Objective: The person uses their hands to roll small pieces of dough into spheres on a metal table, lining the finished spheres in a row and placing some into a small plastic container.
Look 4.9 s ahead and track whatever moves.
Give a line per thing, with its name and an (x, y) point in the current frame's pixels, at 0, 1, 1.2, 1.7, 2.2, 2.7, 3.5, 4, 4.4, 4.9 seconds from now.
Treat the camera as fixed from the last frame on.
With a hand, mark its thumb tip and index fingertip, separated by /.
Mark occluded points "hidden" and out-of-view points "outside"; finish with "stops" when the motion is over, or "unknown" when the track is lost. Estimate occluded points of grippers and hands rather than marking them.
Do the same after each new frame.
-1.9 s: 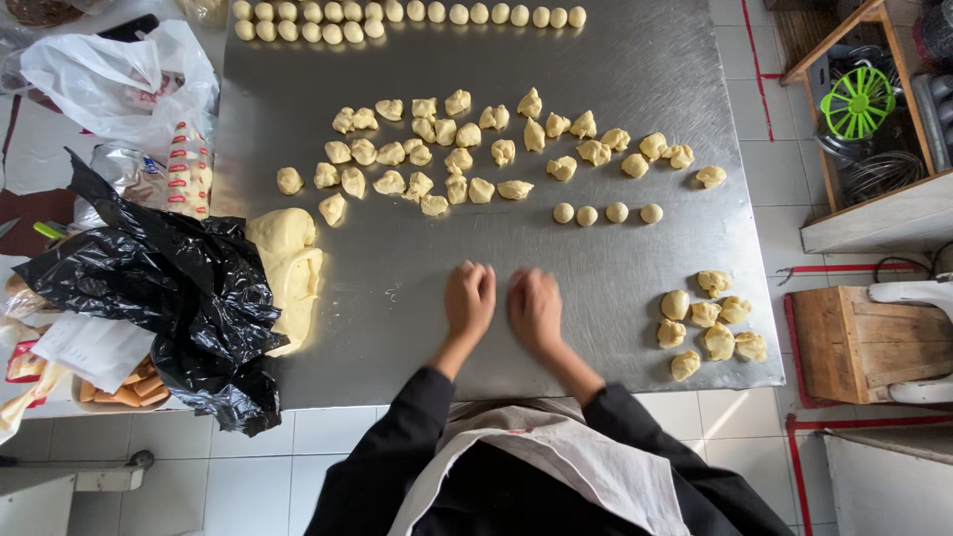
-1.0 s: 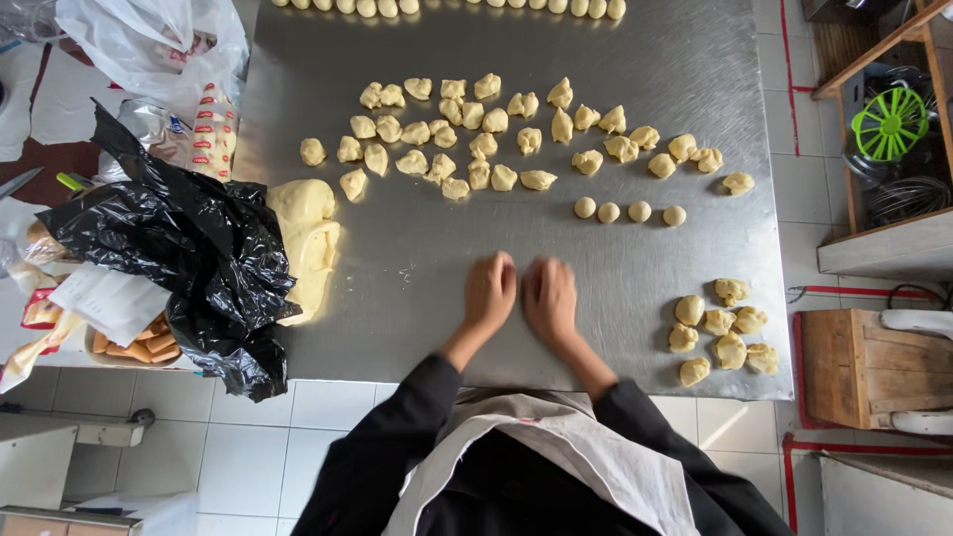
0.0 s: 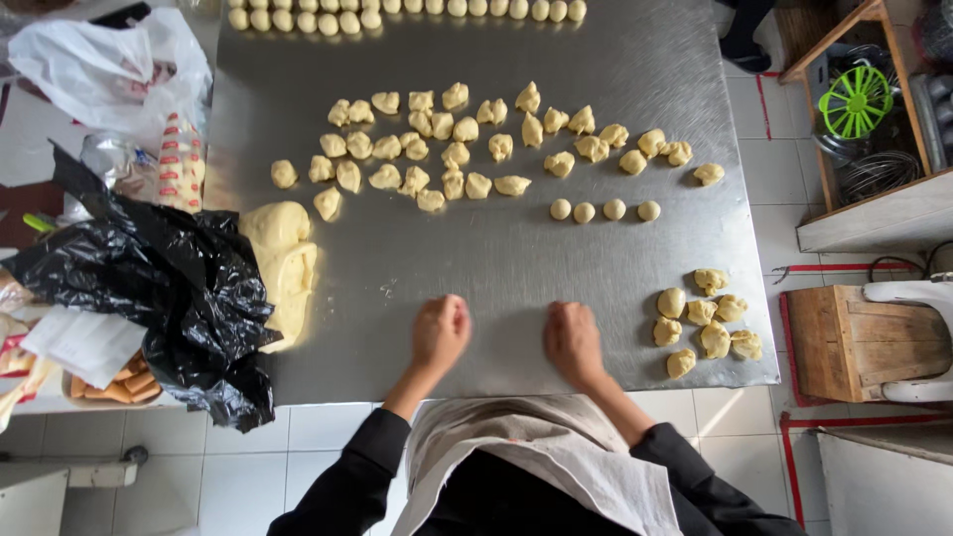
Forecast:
small dough ball: (447, 320) (547, 201) (549, 209) stops
small dough ball: (567, 328) (613, 172) (611, 173) (604, 175) stops
small dough piece: (511, 185) (511, 185) (521, 185) (473, 288) (476, 268) (485, 298) (499, 296) (485, 325) (489, 321) (448, 304)
small dough piece: (558, 164) (558, 164) (570, 167) (584, 293) (576, 280) (539, 298) (549, 301) (554, 344) (550, 337) (586, 317)
left hand: (465, 305)/(463, 301) (545, 212)/(545, 187) (528, 205)/(539, 183) (505, 289)/(489, 277) (500, 263)/(490, 268) (504, 286)/(495, 293) (517, 277)/(509, 286) (511, 311)/(495, 324) (512, 304)/(499, 316) (471, 288)/(459, 302)
right hand: (550, 316)/(549, 304) (589, 164)/(604, 153) (563, 168)/(564, 153) (571, 261)/(581, 259) (556, 267)/(563, 262) (522, 286)/(526, 280) (527, 288)/(529, 280) (535, 334)/(538, 331) (530, 326)/(533, 318) (569, 308)/(567, 302)

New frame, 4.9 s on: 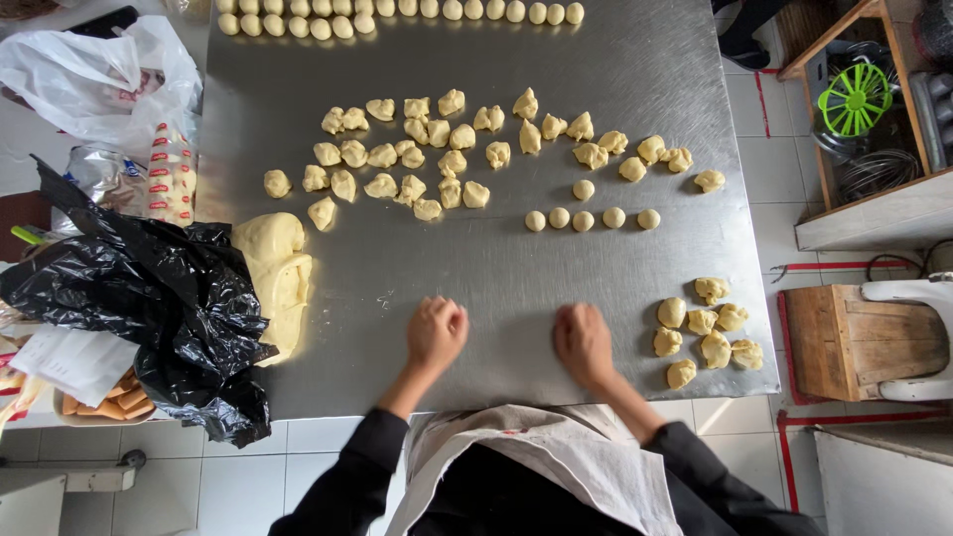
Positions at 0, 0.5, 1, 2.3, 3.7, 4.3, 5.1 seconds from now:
small dough piece: (441, 323) (466, 319) (513, 190) (529, 199) stops
small dough piece: (578, 331) (552, 317) (591, 196) stops
small dough piece: (475, 195) (475, 195) (471, 199) (485, 321) (435, 319) (469, 288) (458, 296)
small dough piece: (631, 168) (631, 168) (627, 175) (545, 332) (586, 331) (559, 301) (593, 306)
left hand: (465, 304)/(454, 318) (481, 324)/(458, 290) (508, 203)/(498, 186) (504, 309)/(494, 316) (460, 297)/(445, 311) (489, 276)/(476, 290) (470, 280)/(461, 291)
right hand: (563, 320)/(561, 314) (547, 326)/(553, 299) (606, 183)/(617, 162) (525, 319)/(526, 314) (550, 313)/(555, 308) (526, 290)/(529, 284) (560, 288)/(568, 275)

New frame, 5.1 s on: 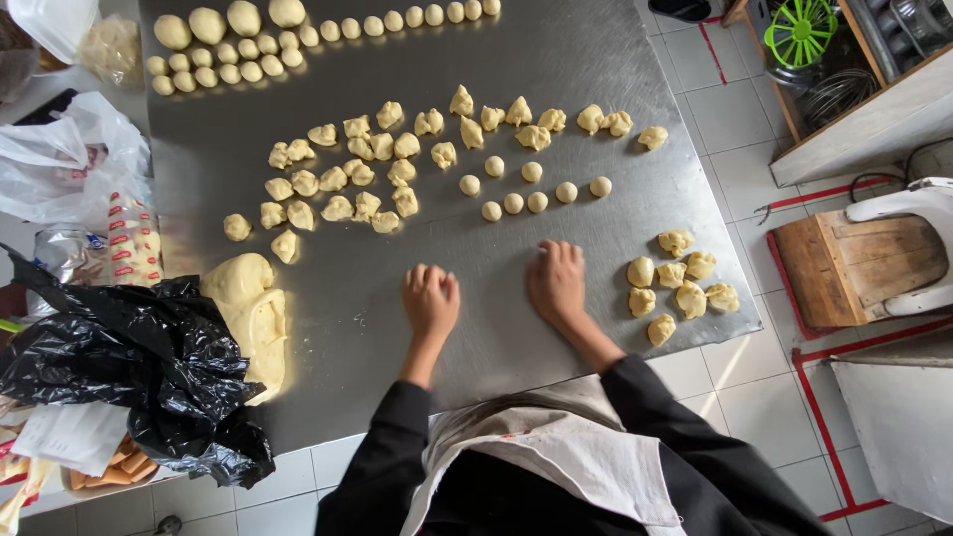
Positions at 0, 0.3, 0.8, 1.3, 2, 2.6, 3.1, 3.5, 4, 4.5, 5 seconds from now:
small dough piece: (432, 292) (437, 328) (426, 302) (433, 290) (455, 208) (450, 215) stops
small dough piece: (554, 272) (577, 306) (571, 280) (548, 273) (554, 150) stops
small dough piece: (640, 271) (640, 271) (640, 271) (640, 271) (632, 259) (626, 249) (461, 332) (460, 371) (430, 352) (422, 347) (423, 322)
small dough piece: (675, 241) (675, 241) (675, 241) (675, 241) (675, 241) (674, 219) (571, 312) (572, 341) (579, 326) (578, 310) (574, 286)
left hand: (449, 275)/(442, 288) (459, 305)/(449, 321) (447, 284)/(436, 300) (454, 273)/(448, 286) (466, 220)/(452, 207) (608, 268)/(616, 235) (478, 322)/(462, 317) (480, 354)/(472, 359) (453, 325)/(443, 336) (443, 322)/(434, 335) (442, 297)/(432, 314)
right hand: (537, 263)/(542, 249) (555, 303)/(555, 288) (555, 274)/(554, 263) (537, 263)/(535, 244) (547, 166)/(559, 150) (665, 228)/(672, 214) (544, 307)/(545, 294) (553, 326)/(554, 322) (557, 312)/(555, 303) (555, 303)/(552, 291) (550, 274)/(553, 258)

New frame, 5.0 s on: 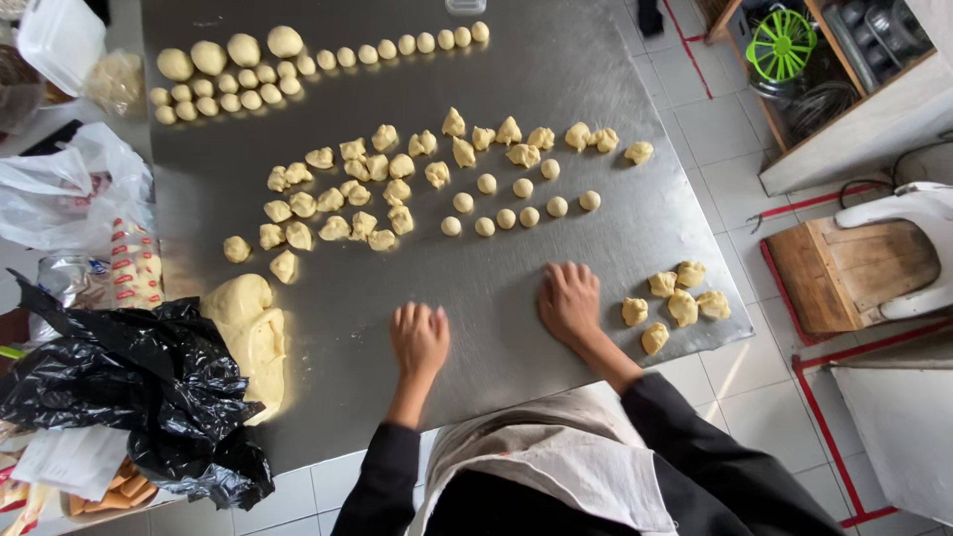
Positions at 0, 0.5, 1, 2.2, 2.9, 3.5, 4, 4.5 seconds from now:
small dough piece: (421, 331) (431, 323) (457, 313) (445, 339) (455, 327) (420, 320) (441, 332) (422, 204)
small dough piece: (566, 292) (550, 291) (529, 296) (569, 311) (505, 323) (559, 300) (522, 319) (551, 176)
left hand: (440, 310)/(430, 327) (450, 302)/(443, 316) (475, 301)/(469, 312) (466, 319)/(458, 340) (475, 313)/(473, 315) (442, 302)/(438, 314) (453, 332)/(429, 309) (434, 205)/(422, 198)
right hand: (545, 286)/(547, 270) (533, 280)/(534, 270) (515, 289)/(514, 274) (554, 308)/(553, 288) (494, 322)/(491, 307) (547, 290)/(545, 281) (517, 335)/(527, 310) (556, 178)/(563, 169)

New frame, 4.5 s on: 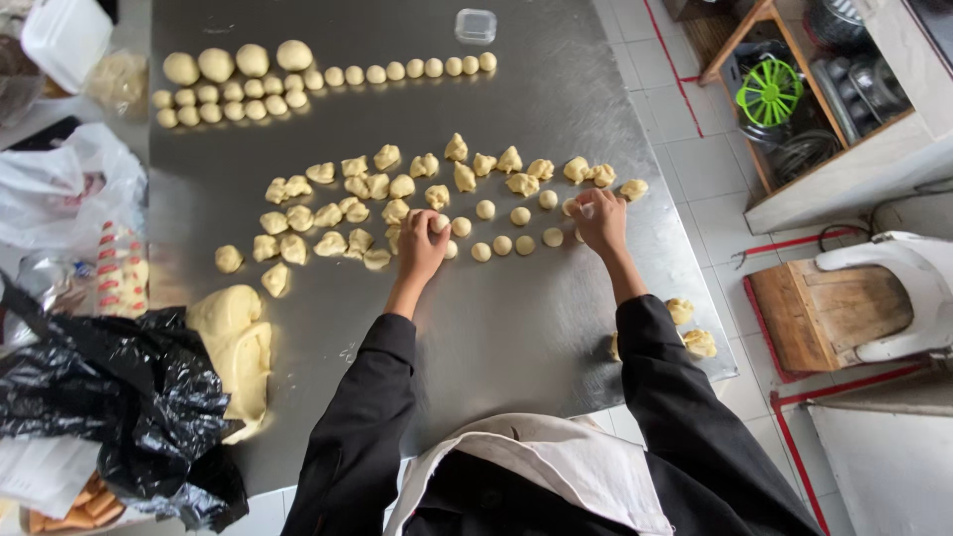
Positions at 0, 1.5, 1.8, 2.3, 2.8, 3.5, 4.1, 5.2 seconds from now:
small dough piece: (615, 345) (453, 383) (473, 344) (462, 361) (450, 379) (435, 338) (448, 345) (442, 371)
small dough piece: (677, 311) (574, 345) (524, 328) (539, 345) (554, 352) (549, 309) (512, 342) (576, 365)
left hand: (449, 225)/(438, 216) (480, 360)/(473, 360) (501, 320)/(491, 328) (494, 341)/(482, 354) (483, 357)/(465, 374) (459, 307)/(445, 321) (464, 308)/(455, 333) (465, 342)/(453, 362)
right hand: (572, 207)/(580, 199) (564, 324)/(565, 314) (513, 318)/(512, 310) (528, 332)/(528, 319) (538, 340)/(538, 325) (530, 295)/(530, 285) (495, 328)/(498, 322) (560, 347)/(554, 341)

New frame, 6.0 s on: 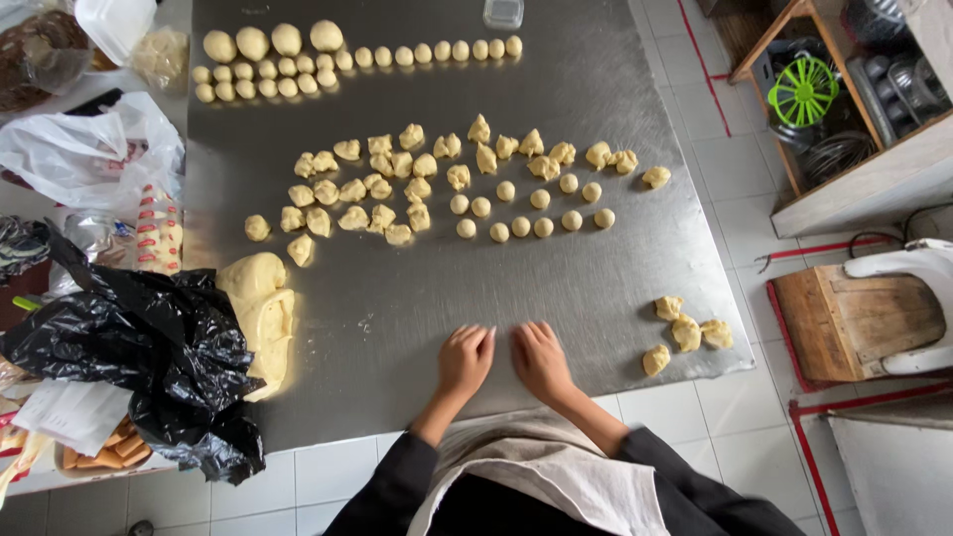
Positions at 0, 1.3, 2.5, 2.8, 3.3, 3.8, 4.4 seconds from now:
small dough piece: (469, 350) (468, 328) (448, 235) stops
small dough piece: (535, 348) (537, 317) (636, 198) stops
small dough piece: (655, 359) (655, 359) (512, 320) (476, 291) (471, 298) (478, 322) (446, 341)
small dough piece: (667, 308) (667, 308) (600, 314) (560, 270) (540, 291) (522, 308) (560, 334)
left hand: (493, 328)/(481, 343) (484, 334)/(446, 301) (510, 333)/(508, 315) (499, 280)/(487, 276) (494, 291)/(485, 294) (496, 309)/(488, 318) (467, 328)/(459, 339)
right hand: (518, 343)/(516, 334) (531, 327)/(541, 294) (592, 327)/(586, 309) (540, 255)/(549, 256) (524, 278)/(529, 277) (506, 297)/(505, 292) (540, 326)/(538, 316)

